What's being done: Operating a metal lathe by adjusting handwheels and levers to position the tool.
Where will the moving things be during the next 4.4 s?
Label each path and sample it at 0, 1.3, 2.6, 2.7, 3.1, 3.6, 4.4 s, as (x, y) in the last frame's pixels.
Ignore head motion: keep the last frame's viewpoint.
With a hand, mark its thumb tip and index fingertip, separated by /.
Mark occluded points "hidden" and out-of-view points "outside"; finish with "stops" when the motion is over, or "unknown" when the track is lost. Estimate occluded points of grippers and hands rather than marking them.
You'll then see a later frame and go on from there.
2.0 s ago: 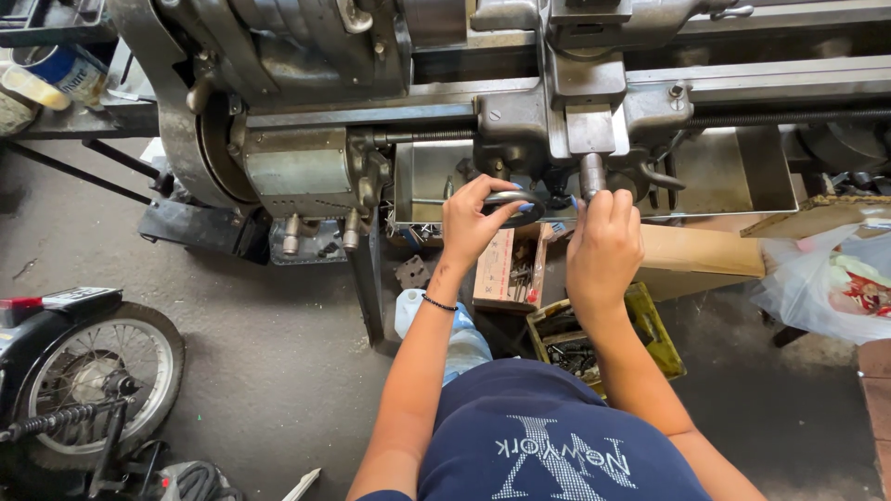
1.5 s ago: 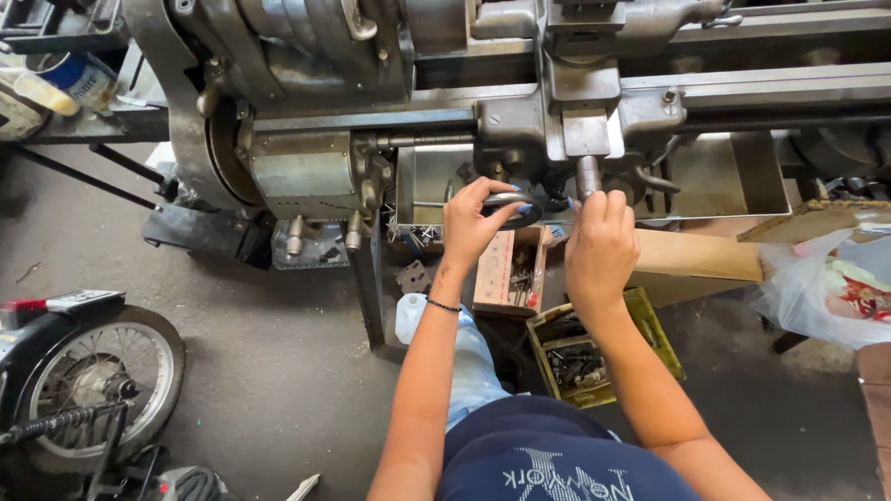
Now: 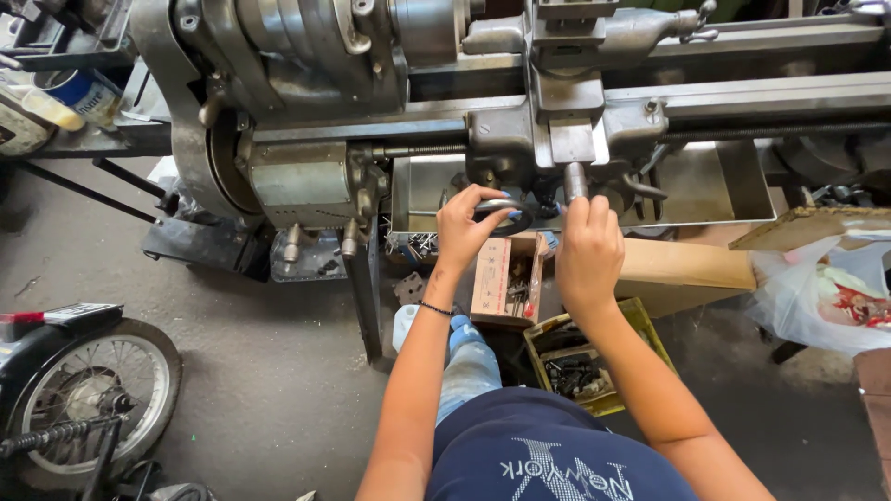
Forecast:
right hand: (564, 207)/(577, 218) (562, 210)/(550, 206) stops

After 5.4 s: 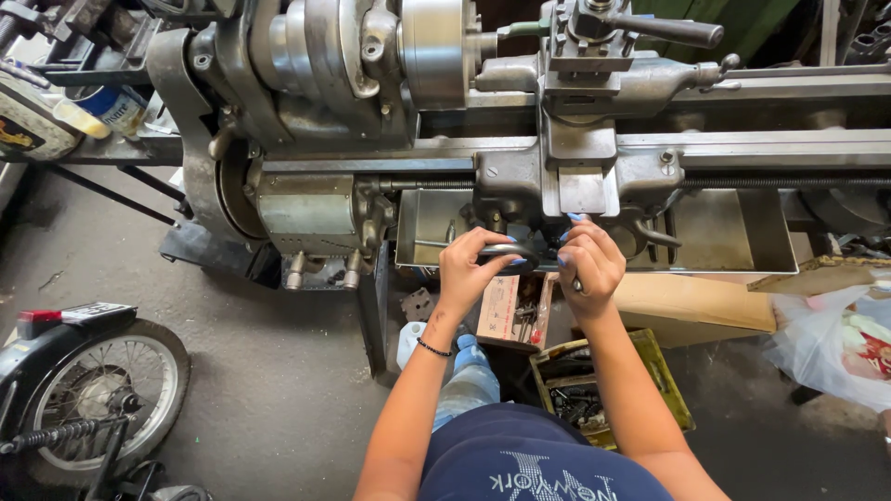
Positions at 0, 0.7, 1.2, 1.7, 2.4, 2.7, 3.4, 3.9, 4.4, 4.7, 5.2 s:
right hand: (559, 256)/(559, 256) (558, 254)/(558, 256) (565, 276)/(560, 265) (565, 251)/(562, 259) (569, 257)/(561, 262) stops

